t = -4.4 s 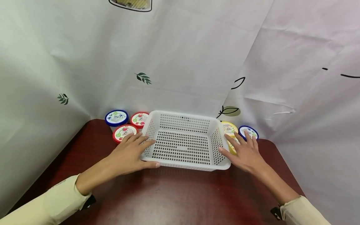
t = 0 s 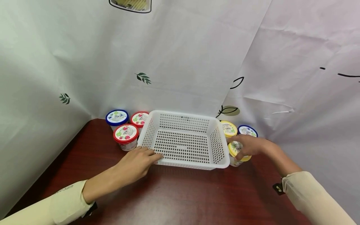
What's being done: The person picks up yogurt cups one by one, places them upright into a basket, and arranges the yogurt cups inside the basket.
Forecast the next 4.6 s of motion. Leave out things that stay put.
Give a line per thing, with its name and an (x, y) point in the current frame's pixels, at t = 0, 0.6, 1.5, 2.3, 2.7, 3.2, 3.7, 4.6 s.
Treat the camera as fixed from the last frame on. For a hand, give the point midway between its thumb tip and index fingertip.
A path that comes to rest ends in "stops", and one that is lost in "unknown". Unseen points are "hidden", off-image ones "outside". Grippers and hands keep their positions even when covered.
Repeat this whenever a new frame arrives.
yogurt cup with yellow lid: (238, 153) (243, 155) (245, 152) (244, 149) (244, 147) (245, 143) (241, 141) (233, 138)
right hand: (228, 154) (236, 156) (238, 153) (237, 150) (236, 148) (236, 144) (233, 142) (225, 139)

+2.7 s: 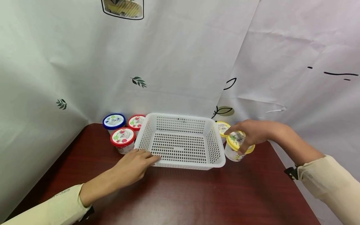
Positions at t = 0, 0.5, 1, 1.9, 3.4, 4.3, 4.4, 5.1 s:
yogurt cup with yellow lid: (238, 146) (238, 142) (235, 140) (227, 137) (212, 144) (208, 148) (207, 149) (205, 152)
right hand: (231, 147) (231, 143) (227, 141) (219, 139) (203, 146) (200, 151) (199, 152) (196, 153)

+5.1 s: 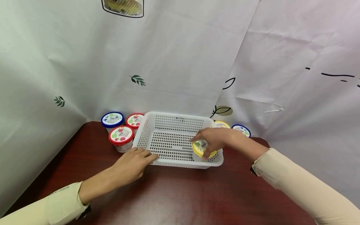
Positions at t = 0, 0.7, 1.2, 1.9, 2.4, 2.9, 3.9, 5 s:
right hand: (194, 152) (192, 152) (192, 153) (192, 154) (192, 153) (193, 151) (200, 148) (207, 142)

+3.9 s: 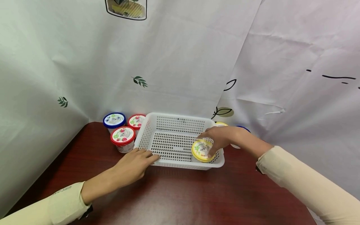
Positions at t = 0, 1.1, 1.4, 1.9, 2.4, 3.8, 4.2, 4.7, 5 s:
right hand: (201, 149) (208, 143) (211, 142) (215, 140) (218, 139) (227, 143) (230, 143) (232, 140) (233, 139)

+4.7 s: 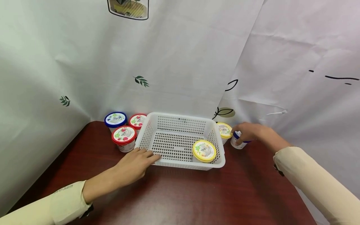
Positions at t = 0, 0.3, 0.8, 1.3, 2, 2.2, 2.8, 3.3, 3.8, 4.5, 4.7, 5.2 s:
right hand: (233, 141) (234, 140) (235, 136) (237, 136) (236, 135) (236, 134) (236, 134) (237, 139) (240, 138) (237, 137) (236, 135) (232, 134)

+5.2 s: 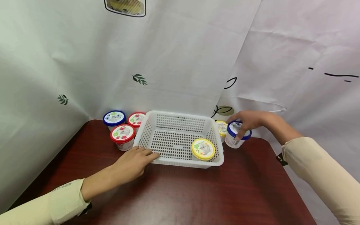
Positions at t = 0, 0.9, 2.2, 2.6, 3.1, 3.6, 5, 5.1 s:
yogurt cup with blue lid: (237, 134) (233, 131) (222, 126) (218, 126) (215, 124) (210, 122) (204, 129) (204, 129)
right hand: (231, 132) (226, 130) (214, 124) (211, 123) (207, 122) (202, 120) (195, 128) (195, 128)

